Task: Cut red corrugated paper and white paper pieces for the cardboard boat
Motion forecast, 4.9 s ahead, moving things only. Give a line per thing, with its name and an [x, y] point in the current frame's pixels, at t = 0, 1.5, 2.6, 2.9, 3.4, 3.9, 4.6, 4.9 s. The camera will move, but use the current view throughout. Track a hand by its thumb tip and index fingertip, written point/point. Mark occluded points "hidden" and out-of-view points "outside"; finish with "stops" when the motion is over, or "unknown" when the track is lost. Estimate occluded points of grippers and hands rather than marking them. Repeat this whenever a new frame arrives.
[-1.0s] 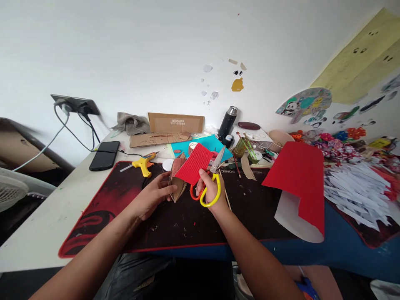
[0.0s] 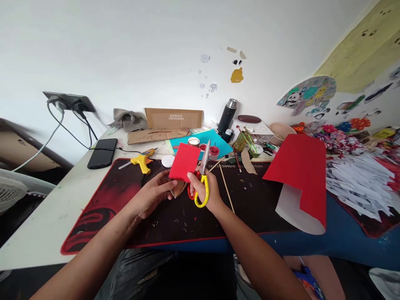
small red corrugated paper piece: [185, 163] [185, 163] [185, 165] [185, 157] [185, 155] [181, 152] [182, 154] [184, 155]
left hand: [180, 180]/[179, 174] [181, 181]/[177, 171] [180, 173]/[172, 177] [182, 162]/[174, 168] [184, 159]/[176, 163] [181, 156]/[172, 161] [181, 157]/[172, 162] [184, 160]/[176, 164]
right hand: [186, 171]/[192, 174] [187, 171]/[193, 173] [187, 172]/[192, 174] [188, 171]/[191, 175] [191, 170]/[192, 174] stops

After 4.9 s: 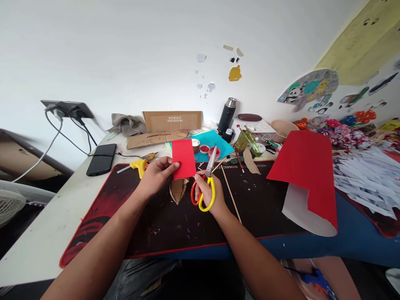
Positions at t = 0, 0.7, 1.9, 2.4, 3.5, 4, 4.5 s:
scissors with yellow and red handles: [208, 178] [207, 178] [204, 177] [196, 162] [213, 152] [212, 152] [210, 153]
small red corrugated paper piece: [184, 158] [179, 161] [170, 170] [174, 171] [193, 152] [192, 152] [188, 154]
brown cardboard boat: [178, 186] [178, 186] [178, 186] [178, 186] [183, 175] [186, 173] [187, 174]
left hand: [184, 163]/[176, 167] [179, 163]/[174, 166] [164, 152]/[160, 157] [177, 150]/[173, 155] [178, 179]/[181, 159] [181, 170]/[178, 158] [180, 167]/[178, 160]
right hand: [194, 173]/[194, 176] [194, 173]/[193, 177] [191, 173]/[189, 178] [178, 164]/[184, 166] [201, 147]/[202, 151] [201, 147]/[202, 151] [196, 149]/[200, 153]

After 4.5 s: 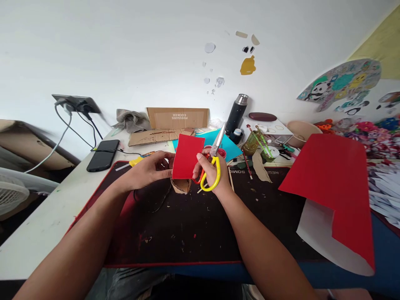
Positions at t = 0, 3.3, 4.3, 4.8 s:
scissors with yellow and red handles: [212, 157] [194, 167] [205, 160] [205, 161]
small red corrugated paper piece: [188, 157] [178, 164] [190, 149] [189, 149]
brown cardboard boat: [181, 182] hidden [189, 176] [182, 174]
right hand: [197, 151]/[202, 155] [184, 174]/[188, 171] [190, 165]/[193, 162] [187, 164]/[195, 164]

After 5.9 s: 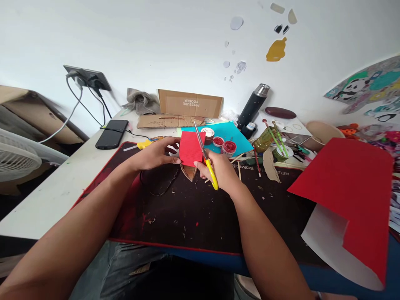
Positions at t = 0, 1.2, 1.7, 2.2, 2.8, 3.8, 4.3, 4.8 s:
small red corrugated paper piece: [191, 148] [186, 148] [186, 148] [181, 144] [163, 142] [164, 150] [168, 137] [172, 141]
brown cardboard boat: [189, 170] [186, 170] [186, 169] [184, 161] [180, 152] [179, 153] [180, 153] [181, 158]
left hand: [184, 161]/[189, 143] [187, 163]/[190, 141] [186, 163]/[190, 141] [184, 159]/[186, 138] [177, 156]/[181, 131] [175, 162]/[181, 135] [177, 153]/[179, 132] [178, 157]/[181, 148]

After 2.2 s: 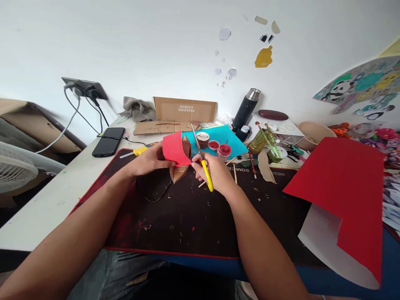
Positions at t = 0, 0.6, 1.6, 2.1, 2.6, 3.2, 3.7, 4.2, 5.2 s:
scissors with yellow and red handles: [202, 158] [204, 157] [195, 163] [199, 162] [204, 158] [200, 162] [198, 163] [198, 164] [203, 160]
small red corrugated paper piece: [176, 149] [158, 148] [159, 156] [163, 143] [166, 147] [169, 148] [171, 150] [173, 150] [182, 140]
brown cardboard boat: [179, 166] [176, 156] [175, 157] [176, 158] [176, 163] [176, 167] [175, 171] [177, 171] [177, 167]
left hand: [178, 164]/[181, 143] [171, 161]/[176, 137] [169, 167]/[175, 140] [172, 158]/[174, 137] [173, 163]/[176, 153] [175, 164]/[177, 154] [175, 166]/[179, 155] [176, 165]/[181, 149] [188, 165]/[189, 161]
right hand: [189, 165]/[191, 163] [191, 161]/[193, 161] [182, 171]/[187, 170] [186, 168]/[188, 168] [186, 162]/[190, 161] [183, 167]/[189, 166] [184, 168]/[189, 167] [183, 170]/[190, 168] [186, 160]/[192, 161]

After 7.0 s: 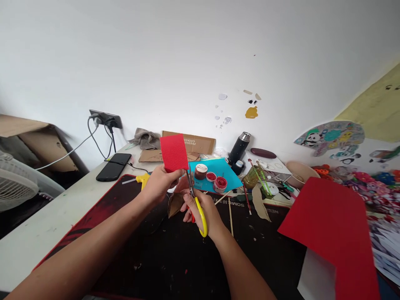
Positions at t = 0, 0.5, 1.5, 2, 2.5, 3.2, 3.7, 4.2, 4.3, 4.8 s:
small red corrugated paper piece: [174, 152] [182, 156] [185, 159] [186, 163] [187, 161] [187, 160] [181, 159] [178, 155] stops
left hand: [187, 172]/[174, 177] [195, 174]/[182, 180] [197, 178]/[185, 183] [198, 178]/[186, 182] [198, 179]/[186, 185] [197, 175]/[186, 180] [188, 161]/[181, 169] [186, 161]/[181, 164] stops
right hand: [182, 193]/[178, 196] [184, 194]/[182, 195] [184, 192]/[187, 199] [183, 190]/[189, 201] [182, 191]/[188, 200] [183, 192]/[188, 198] [180, 193]/[186, 201] [179, 195]/[182, 198] [178, 196]/[182, 198] [174, 204]/[181, 197]

